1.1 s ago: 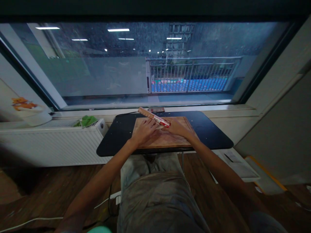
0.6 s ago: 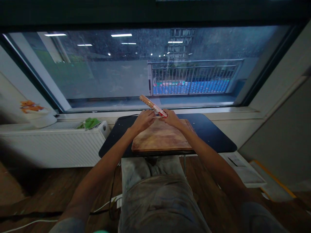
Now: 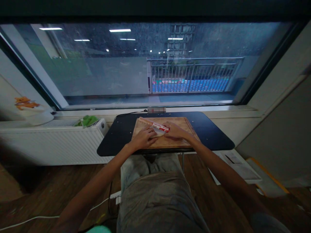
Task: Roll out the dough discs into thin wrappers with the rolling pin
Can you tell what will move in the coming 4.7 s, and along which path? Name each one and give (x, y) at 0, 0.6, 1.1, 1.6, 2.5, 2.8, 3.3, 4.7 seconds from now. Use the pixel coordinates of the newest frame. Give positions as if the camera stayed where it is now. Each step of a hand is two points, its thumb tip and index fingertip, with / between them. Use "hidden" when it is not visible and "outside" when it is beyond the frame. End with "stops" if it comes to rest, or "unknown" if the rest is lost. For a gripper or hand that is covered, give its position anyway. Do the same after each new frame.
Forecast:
wooden rolling pin with red and white label: (156, 126) (157, 126) (158, 130) (159, 131) (159, 131) (160, 130) (161, 134) (160, 133)
left hand: (156, 137)/(157, 136) (146, 119)/(147, 118) (150, 125)/(151, 123) (149, 129)/(151, 126) (149, 128)/(148, 122) (149, 127)/(148, 122) (150, 132)/(146, 127) (149, 132)/(147, 126)
right hand: (165, 134)/(160, 130) (162, 123)/(161, 124) (164, 121)/(164, 121) (166, 128)/(164, 125) (166, 125)/(164, 121) (168, 125)/(165, 121) (169, 127)/(167, 125) (168, 125)/(167, 123)

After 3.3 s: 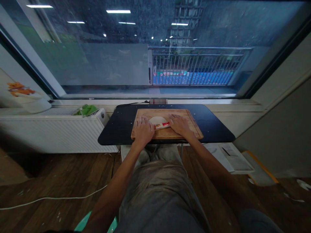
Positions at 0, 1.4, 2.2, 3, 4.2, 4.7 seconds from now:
wooden rolling pin with red and white label: (162, 126) (161, 124) (162, 125) (159, 123) (159, 125) (166, 118)
left hand: (151, 123)/(147, 118) (150, 123)/(148, 117) (151, 123)/(148, 121) (151, 122)/(150, 119) (151, 124)/(152, 122) (161, 122)/(160, 119)
right hand: (170, 119)/(169, 117) (169, 117)/(169, 115) (169, 118)/(168, 116) (167, 116)/(165, 114) (166, 121)/(162, 119) (176, 119)/(170, 114)

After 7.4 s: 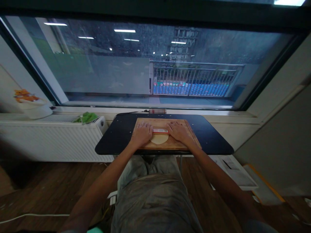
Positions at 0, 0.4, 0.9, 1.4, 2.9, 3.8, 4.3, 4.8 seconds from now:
left hand: (151, 129)/(152, 128) (152, 129)/(151, 129) (151, 127)/(149, 128) (151, 127)/(150, 128) (149, 123)/(148, 123) (148, 126)/(147, 128) (147, 122)/(146, 119) (150, 124)/(147, 120)
right hand: (169, 129)/(166, 126) (164, 121)/(163, 118) (164, 122)/(163, 117) (167, 122)/(167, 115) (168, 124)/(166, 121) (169, 128)/(166, 125) (167, 125)/(165, 117) (167, 123)/(165, 116)

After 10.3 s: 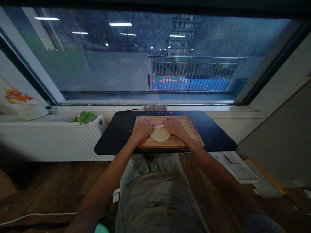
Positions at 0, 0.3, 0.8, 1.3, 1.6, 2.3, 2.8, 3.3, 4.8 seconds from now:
right hand: (165, 123)/(165, 124) (166, 124)/(165, 123) (164, 122)/(164, 122) (171, 123)/(170, 123) (173, 127)/(171, 125) (169, 119)/(168, 117) (173, 128)/(172, 127) (171, 121)/(170, 120) (172, 124)/(171, 123)

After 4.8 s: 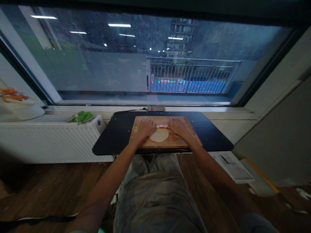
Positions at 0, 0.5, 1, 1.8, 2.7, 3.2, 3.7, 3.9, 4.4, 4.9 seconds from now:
wooden rolling pin with red and white label: (161, 126) (162, 128) (161, 127) (157, 127) (159, 132) (157, 125) (157, 128) (162, 129) (158, 132) (158, 128)
left hand: (153, 122)/(152, 124) (154, 122)/(154, 122) (155, 127)/(152, 125) (161, 143)/(161, 129) (153, 132)/(151, 126) (148, 122)/(148, 121) (148, 125)/(149, 124) (148, 128)/(149, 126) (143, 127)/(142, 129) (146, 120)/(144, 120)
right hand: (171, 124)/(169, 123) (170, 128)/(171, 126) (166, 120)/(165, 117) (149, 118)/(152, 112) (162, 124)/(160, 117) (160, 118)/(159, 113) (165, 124)/(162, 120) (175, 126)/(173, 124) (173, 126)/(171, 127) (169, 123)/(168, 121)

